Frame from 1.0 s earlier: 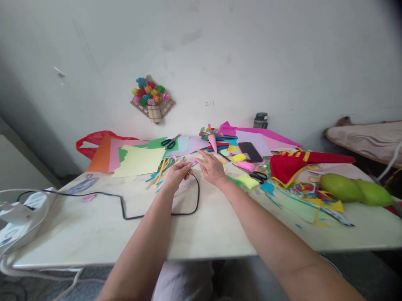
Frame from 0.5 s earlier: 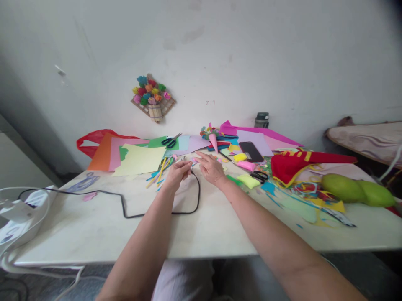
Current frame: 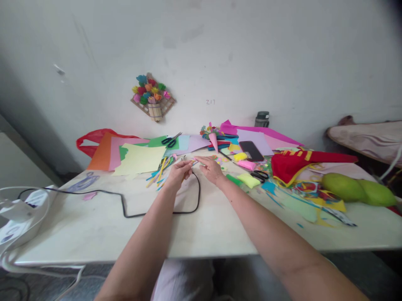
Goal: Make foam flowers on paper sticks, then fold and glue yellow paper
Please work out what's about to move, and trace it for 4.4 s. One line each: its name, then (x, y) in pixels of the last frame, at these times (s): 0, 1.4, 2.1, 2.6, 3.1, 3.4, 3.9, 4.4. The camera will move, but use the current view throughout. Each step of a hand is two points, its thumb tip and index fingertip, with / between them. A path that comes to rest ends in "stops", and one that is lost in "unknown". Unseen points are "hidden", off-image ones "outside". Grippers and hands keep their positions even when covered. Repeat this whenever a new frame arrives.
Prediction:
yellow paper stick: hidden hidden hidden (200, 160) (201, 161) (202, 161) (197, 169) (181, 149)
pink foam flower: (193, 161) (195, 160) (198, 158) hidden hidden hidden hidden (190, 135)
left hand: (193, 164)/(194, 164) (194, 161)/(194, 162) (197, 163)/(195, 162) (197, 165)/(197, 161) (200, 166)/(197, 167) (199, 167)/(195, 173) (199, 168)/(196, 174) (179, 158)/(178, 162)
right hand: (202, 166)/(193, 158) (204, 165)/(199, 154) (197, 163)/(196, 167) (198, 162)/(198, 164) (202, 160)/(201, 162) (205, 157)/(205, 161) (203, 158)/(204, 164) (196, 164)/(198, 171)

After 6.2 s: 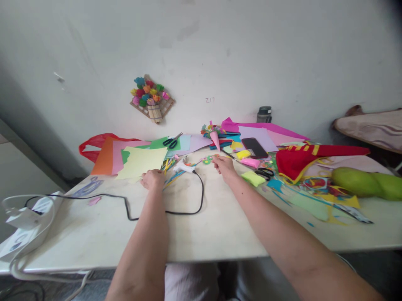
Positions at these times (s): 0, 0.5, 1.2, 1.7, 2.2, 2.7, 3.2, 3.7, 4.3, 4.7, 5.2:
left hand: (163, 172)/(162, 172) (163, 170)/(162, 170) (162, 169)/(161, 169) (159, 171)/(157, 169) (164, 163)/(162, 165) (182, 164)/(178, 170) (183, 169)/(188, 163) (178, 168)/(180, 165) (182, 169)/(186, 163) (193, 172)/(195, 165) (190, 173)/(194, 164)
right hand: (213, 156)/(212, 162) (212, 157)/(212, 163) (211, 157)/(211, 164) (210, 159)/(210, 165) (209, 158)/(213, 164) (215, 154)/(214, 160) (222, 153)/(217, 152) (213, 149)/(210, 148) (201, 161)/(200, 161) (197, 163)/(195, 165) (197, 163)/(195, 163)

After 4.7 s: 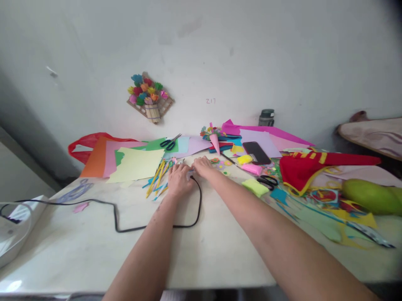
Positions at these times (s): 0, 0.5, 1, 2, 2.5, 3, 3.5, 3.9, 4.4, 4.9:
blue paper stick: hidden hidden hidden (198, 172) (197, 172) (197, 171) (195, 167) (193, 163) (195, 150) (198, 171)
left hand: (190, 179)/(193, 170) (187, 180)/(192, 169) (185, 179)/(191, 166) (186, 178)/(192, 169) (185, 178)/(192, 171) (185, 178)/(193, 171) (189, 180)/(195, 172) (182, 160)/(188, 164) (212, 194)/(207, 197) (197, 165)/(193, 172)
right hand: (195, 167)/(193, 169) (195, 168)/(192, 167) (202, 169)/(199, 168) (204, 169)/(202, 169) (203, 172)/(200, 171) (209, 173)/(204, 173) unknown

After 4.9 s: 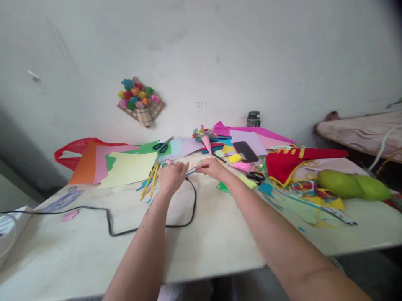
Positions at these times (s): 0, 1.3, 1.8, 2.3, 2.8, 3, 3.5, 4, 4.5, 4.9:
white hot glue gun: (178, 174) (178, 174) (178, 174) (178, 174) (168, 172) (166, 167) (182, 151) (191, 150) (217, 141) (208, 152)
blue paper stick: (191, 171) (184, 190) (184, 201) (168, 187) (154, 186) (153, 184) (163, 191) (176, 192) (165, 192) (170, 186)
blue paper stick: hidden hidden hidden hidden hidden hidden (180, 165) (187, 169) (171, 167) (178, 176)
left hand: (189, 165)/(186, 172) (197, 170)/(195, 175) (199, 170)/(196, 174) (170, 164)/(170, 165) (152, 166)/(151, 167) (147, 167)/(147, 168) (166, 167)/(165, 169) (183, 170)/(181, 173) (162, 172)/(162, 173) (172, 164)/(170, 167)
right hand: (196, 171)/(195, 171) (196, 165)/(196, 168) (195, 165)/(196, 169) (190, 169)/(189, 170) (181, 176)/(174, 170) (184, 172)/(175, 164) (188, 159)/(190, 147) (192, 158)/(192, 154) (211, 145)/(214, 148) (204, 158)/(206, 158)

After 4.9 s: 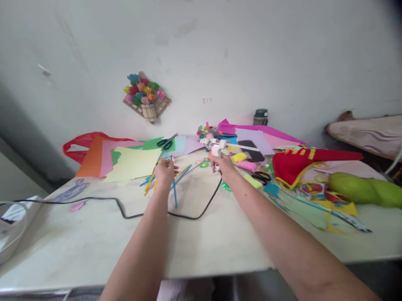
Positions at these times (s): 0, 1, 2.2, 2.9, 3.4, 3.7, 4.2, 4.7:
white hot glue gun: (216, 148) (208, 154) (208, 154) (207, 155) (207, 154) (207, 154) (204, 160) (188, 166)
blue paper stick: (174, 182) (177, 178) (178, 177) (177, 178) (177, 177) (177, 177) (166, 182) (162, 179)
left hand: (176, 161)/(174, 163) (186, 163)/(183, 164) (187, 164)/(185, 167) (186, 163)/(184, 167) (186, 164)/(185, 167) (187, 164)/(185, 167) (169, 159)/(170, 158) (166, 159)/(168, 157)
right hand: (209, 155)/(211, 156) (205, 160)/(206, 166) (204, 161)/(210, 168) (204, 161)/(210, 168) (204, 161)/(210, 169) (204, 161)/(210, 168) (199, 166)/(203, 167) (196, 173)/(192, 163)

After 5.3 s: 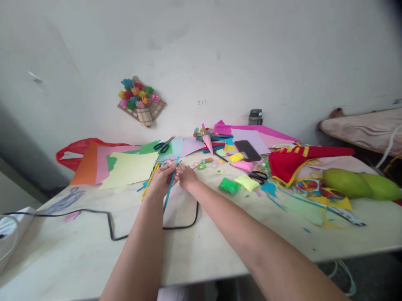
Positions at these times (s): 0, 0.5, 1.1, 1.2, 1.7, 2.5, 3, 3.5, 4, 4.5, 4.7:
blue paper stick: (171, 183) (175, 186) (182, 188) (182, 188) (183, 184) (193, 168) stops
pale yellow foam flower: (222, 162) hidden hidden hidden (205, 162) (201, 163) stops
left hand: (177, 166)/(177, 166) (183, 168)/(183, 169) (192, 172)/(190, 174) (192, 172)/(190, 175) (193, 169)/(193, 170) (196, 168)/(194, 167) stops
right hand: (181, 178)/(178, 173) (208, 163)/(209, 165) (222, 172)/(220, 170) (221, 169)/(220, 169) (210, 161)/(209, 163) (206, 162)/(206, 162) (205, 162)/(205, 163) (206, 163)/(205, 163) (206, 159)/(205, 161) (205, 163)/(203, 164) (206, 164)/(204, 163)

